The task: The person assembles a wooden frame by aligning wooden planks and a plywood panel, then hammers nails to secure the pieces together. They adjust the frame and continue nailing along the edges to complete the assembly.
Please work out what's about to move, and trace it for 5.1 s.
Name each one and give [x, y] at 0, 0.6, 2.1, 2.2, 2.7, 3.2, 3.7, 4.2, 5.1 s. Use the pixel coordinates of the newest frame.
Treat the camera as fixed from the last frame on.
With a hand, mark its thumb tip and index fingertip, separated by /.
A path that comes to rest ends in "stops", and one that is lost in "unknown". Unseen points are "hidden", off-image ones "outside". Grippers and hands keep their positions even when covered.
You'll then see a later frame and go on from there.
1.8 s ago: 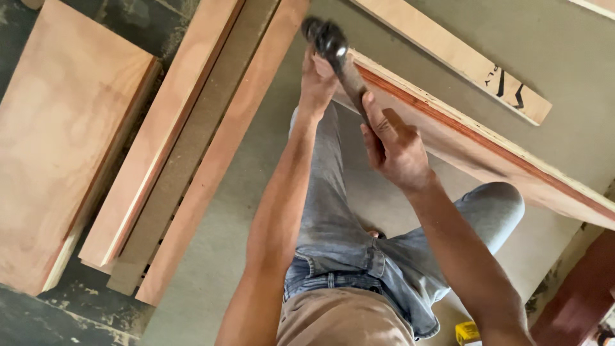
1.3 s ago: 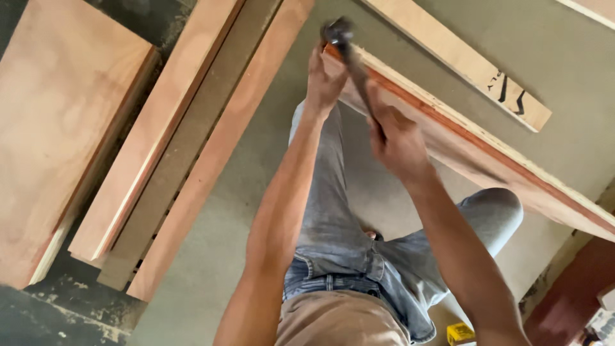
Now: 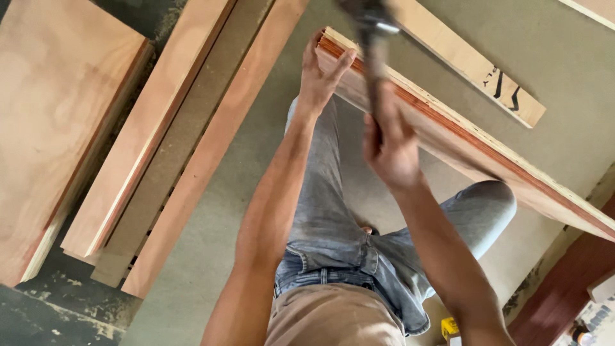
ball-peen hammer: [375, 77] [398, 98] [392, 113] [392, 114] [389, 120] [442, 163] [472, 198] [481, 216] [487, 216]
plywood panel with attached edge strip: [466, 146] [468, 141] [480, 158] [482, 158] [485, 164] [448, 136] [456, 145] [445, 144] [412, 150]
left hand: [349, 58]/[325, 31] [315, 30]/[321, 23] [297, 54]/[311, 35] [291, 75]/[309, 45] [310, 86]/[322, 49] [358, 118]/[369, 89] [371, 117]/[385, 94] [389, 130]/[376, 98] [395, 156]/[434, 157]
right hand: [371, 113]/[388, 80] [390, 118]/[416, 81] [384, 129]/[412, 93] [382, 130]/[412, 96] [381, 136]/[410, 103] [425, 174]/[462, 154] [457, 204]/[495, 193] [465, 219]/[504, 212] [473, 217]/[516, 206]

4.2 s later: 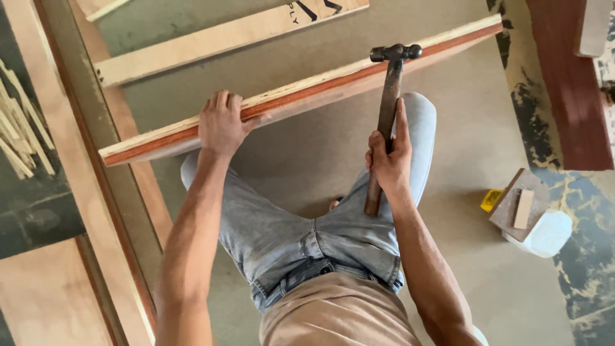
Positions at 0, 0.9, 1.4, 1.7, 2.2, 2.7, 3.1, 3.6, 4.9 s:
ball-peen hammer: [385, 123] [393, 120] [393, 119] [390, 116] [395, 113] [442, 115] [459, 116] [453, 126] [457, 113]
plywood panel with attached edge strip: [309, 92] [282, 124] [281, 124] [277, 125] [284, 118] [238, 129] [247, 108] [233, 109] [244, 99]
left hand: [267, 119]/[237, 104] [281, 136]/[305, 112] [319, 121]/[343, 105] [307, 114]/[339, 106] [329, 122]/[319, 80] [301, 126]/[306, 99] [337, 104]/[356, 87] [375, 99]/[391, 79] [370, 93]/[402, 81]
right hand: [374, 137]/[401, 103] [382, 128]/[402, 91] [381, 129]/[402, 92] [380, 130]/[400, 92] [382, 124]/[405, 87] [420, 130]/[454, 97] [436, 136]/[469, 103] [434, 147]/[461, 112] [434, 140]/[457, 104]

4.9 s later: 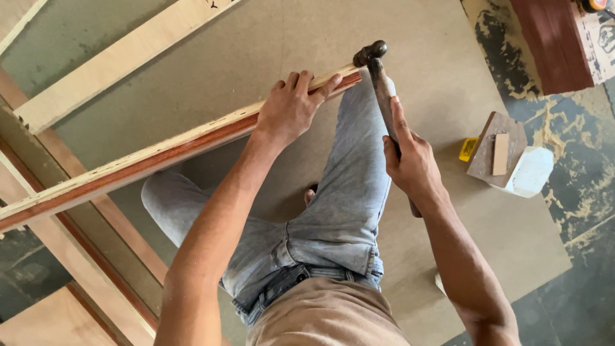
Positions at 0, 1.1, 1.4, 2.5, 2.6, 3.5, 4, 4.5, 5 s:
ball-peen hammer: [391, 120] [461, 141] [435, 132] [412, 80] [417, 78] [446, 94] [422, 93] stops
plywood panel with attached edge strip: [173, 152] [161, 138] [197, 85] [259, 45] [260, 41] [232, 49] [227, 35] [224, 40] [193, 24]
left hand: [307, 99]/[337, 76] [223, 126]/[203, 112] [255, 106]/[240, 72] [381, 83]/[374, 55] [380, 83]/[374, 54] [335, 79]/[329, 81] [235, 57]/[231, 44] [160, 23]/[144, 28] outside
right hand: [386, 139]/[399, 96] [444, 141]/[461, 112] [420, 124]/[420, 126] [428, 68]/[445, 37] [428, 70]/[443, 40] [397, 80]/[419, 48] [282, 82]/[250, 51] [289, 56]/[261, 37] [274, 58]/[261, 32]

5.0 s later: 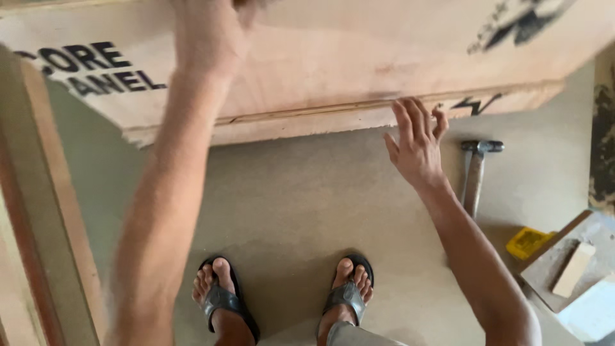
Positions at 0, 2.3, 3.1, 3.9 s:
plywood panel with attached edge strip: [322, 58] hidden [408, 108] [398, 103]
right hand: [387, 133]/[398, 104] [417, 137]/[398, 108] [565, 137]/[550, 103] [554, 132]/[561, 102]

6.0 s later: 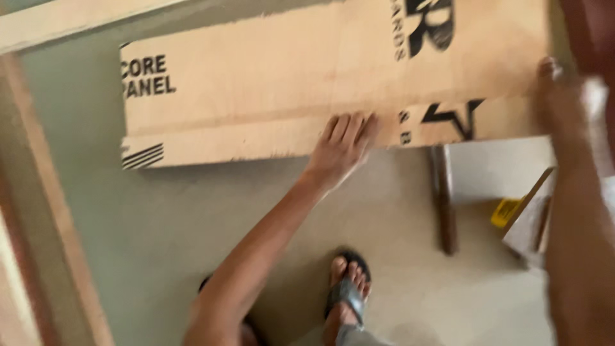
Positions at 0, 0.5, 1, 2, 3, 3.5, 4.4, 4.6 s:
plywood panel with attached edge strip: [336, 82] [208, 78] [261, 132] [287, 98] [238, 131] [277, 146] stops
narrow plywood strip with black print: [77, 19] [77, 19] hidden hidden [213, 1] [229, 55] [254, 137] [290, 168]
right hand: [511, 82]/[527, 105] [375, 174]/[424, 138] [329, 192]/[334, 146] [369, 166]/[390, 132] [283, 3]/outside unknown

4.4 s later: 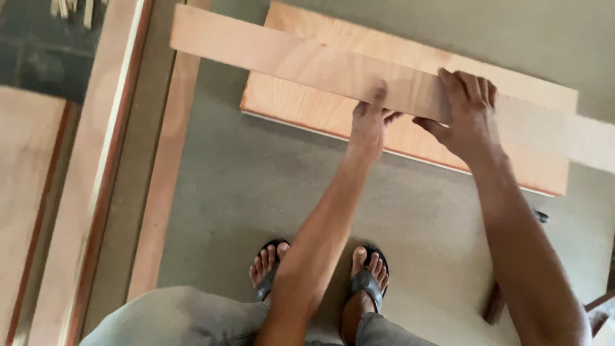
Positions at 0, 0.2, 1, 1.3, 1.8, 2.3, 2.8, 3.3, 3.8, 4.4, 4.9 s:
narrow plywood strip with black print: [404, 88] [416, 121] [418, 132] [416, 131] [408, 131] [408, 130] [407, 130] [414, 136] [414, 138] [420, 138] [418, 134]
left hand: [385, 90]/[390, 89] [363, 131]/[364, 137] [254, 108]/[243, 70] [253, 110]/[244, 74] [252, 109]/[245, 75] [253, 112]/[248, 77] [251, 113]/[243, 79] [255, 96]/[248, 87] [235, 93]/[228, 95] [245, 95]/[234, 100] [245, 106]/[232, 92]
right hand: [418, 123]/[449, 73] [424, 145]/[447, 106] [416, 160]/[428, 125] [406, 159]/[415, 128] [381, 149]/[386, 120] [380, 149]/[385, 120] [380, 151]/[383, 122] [386, 154]/[393, 123] [531, 189]/[549, 165] [526, 190]/[546, 171] [526, 183]/[549, 166]

